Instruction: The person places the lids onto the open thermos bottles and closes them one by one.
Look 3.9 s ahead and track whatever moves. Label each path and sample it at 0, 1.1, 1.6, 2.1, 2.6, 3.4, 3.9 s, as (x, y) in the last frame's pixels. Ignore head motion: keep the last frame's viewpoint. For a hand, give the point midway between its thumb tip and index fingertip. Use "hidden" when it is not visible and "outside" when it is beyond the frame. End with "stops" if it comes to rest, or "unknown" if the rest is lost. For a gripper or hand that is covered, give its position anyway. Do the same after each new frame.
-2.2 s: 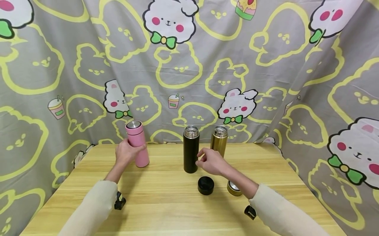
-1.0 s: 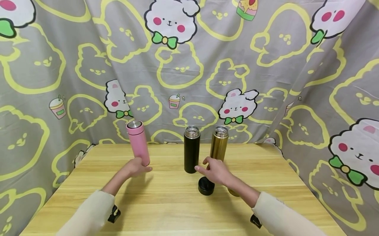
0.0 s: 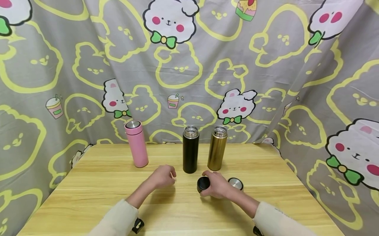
black thermos bottle: (190, 151) (190, 151) (190, 151) (190, 152) (190, 152) (189, 159) (190, 168)
black thermos lid: (204, 184) (206, 176) (210, 171) stops
left hand: (173, 182) (175, 178) (182, 161) (190, 147) (192, 149) (191, 156) (191, 166)
right hand: (202, 187) (206, 180) (209, 174) stops

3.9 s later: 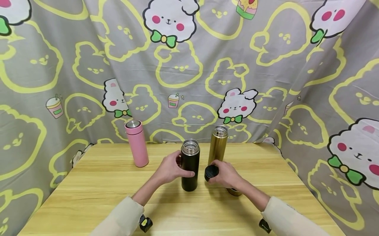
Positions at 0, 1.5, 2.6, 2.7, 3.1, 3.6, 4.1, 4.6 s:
black thermos lid: (211, 172) (208, 135) (191, 139) (190, 140) stops
right hand: (210, 176) (206, 136) (187, 140) stops

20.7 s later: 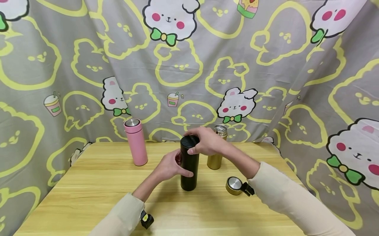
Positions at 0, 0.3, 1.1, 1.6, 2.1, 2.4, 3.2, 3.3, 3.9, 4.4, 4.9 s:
black thermos bottle: (189, 168) (189, 168) (189, 167) (189, 168) (185, 164) (179, 155) (160, 146) stops
black thermos lid: (189, 143) (190, 143) (189, 143) (190, 143) (187, 139) (180, 130) (158, 124) stops
left hand: (192, 165) (192, 166) (191, 167) (190, 168) (187, 163) (180, 153) (161, 145) (160, 144) (160, 144) (157, 161) (165, 170)
right hand: (186, 144) (186, 144) (186, 144) (186, 144) (191, 140) (195, 143) (200, 153) (199, 154) (199, 156) (207, 166) (217, 174)

